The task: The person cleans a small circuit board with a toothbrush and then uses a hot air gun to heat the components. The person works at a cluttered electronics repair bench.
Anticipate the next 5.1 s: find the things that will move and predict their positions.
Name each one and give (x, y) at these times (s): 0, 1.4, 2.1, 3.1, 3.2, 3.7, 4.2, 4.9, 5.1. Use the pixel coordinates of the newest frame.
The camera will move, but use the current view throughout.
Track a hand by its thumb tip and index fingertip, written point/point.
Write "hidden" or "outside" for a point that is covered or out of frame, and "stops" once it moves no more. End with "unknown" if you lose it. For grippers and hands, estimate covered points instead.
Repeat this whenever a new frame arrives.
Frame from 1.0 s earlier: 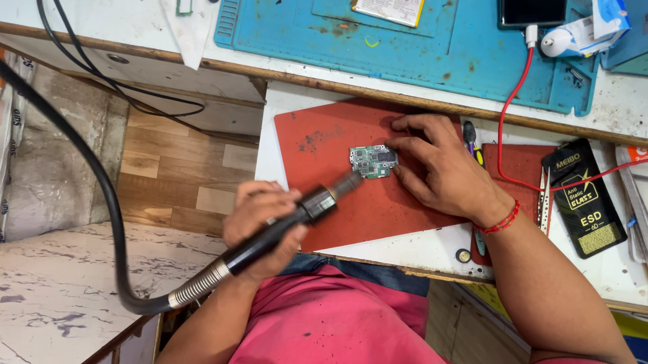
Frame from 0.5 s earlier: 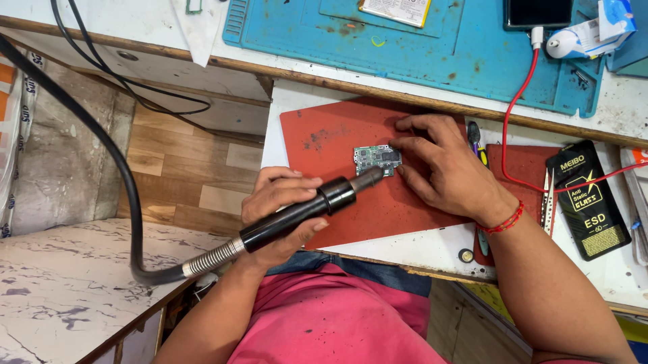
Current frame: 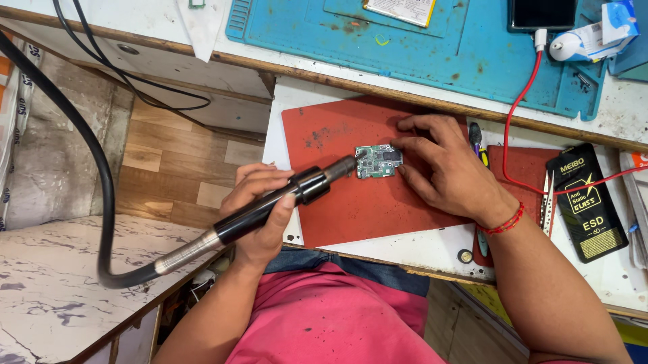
black hot air gun with hose: (269, 206) (286, 204) (278, 199) (288, 204) (290, 206) (295, 208) (292, 214) (282, 198) (277, 197)
left hand: (295, 196)/(284, 184) (314, 199)/(302, 181) (301, 189)/(290, 174) (311, 199)/(298, 181) (320, 208)/(305, 186) (325, 211)/(311, 186) (323, 217)/(311, 194) (309, 196)/(295, 180) (299, 190)/(287, 175)
right hand: (404, 170)/(396, 143) (443, 300)/(430, 268) (420, 171)/(420, 139) (402, 167)/(395, 141) (403, 168)/(394, 142) (402, 167)/(396, 141) (402, 163)/(398, 138) (405, 160)/(402, 136) (407, 160)/(401, 138)

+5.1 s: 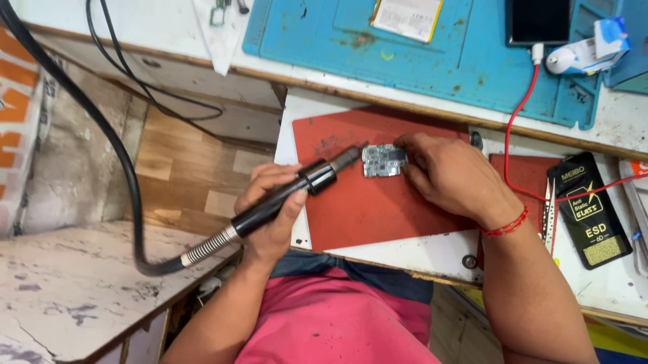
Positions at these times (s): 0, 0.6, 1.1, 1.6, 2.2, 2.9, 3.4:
black hot air gun with hose: (282, 199) (297, 213) (301, 215) (301, 223) (285, 204) (288, 207) (292, 203)
small green circuit board: (385, 160) (379, 162) (374, 162) (374, 168) (375, 168) (385, 163) (385, 162)
left hand: (304, 194)/(293, 179) (324, 213)/(314, 193) (328, 217)/(316, 197) (329, 222)/(317, 202) (306, 195)/(295, 181) (312, 198)/(299, 186) (315, 196)/(302, 181)

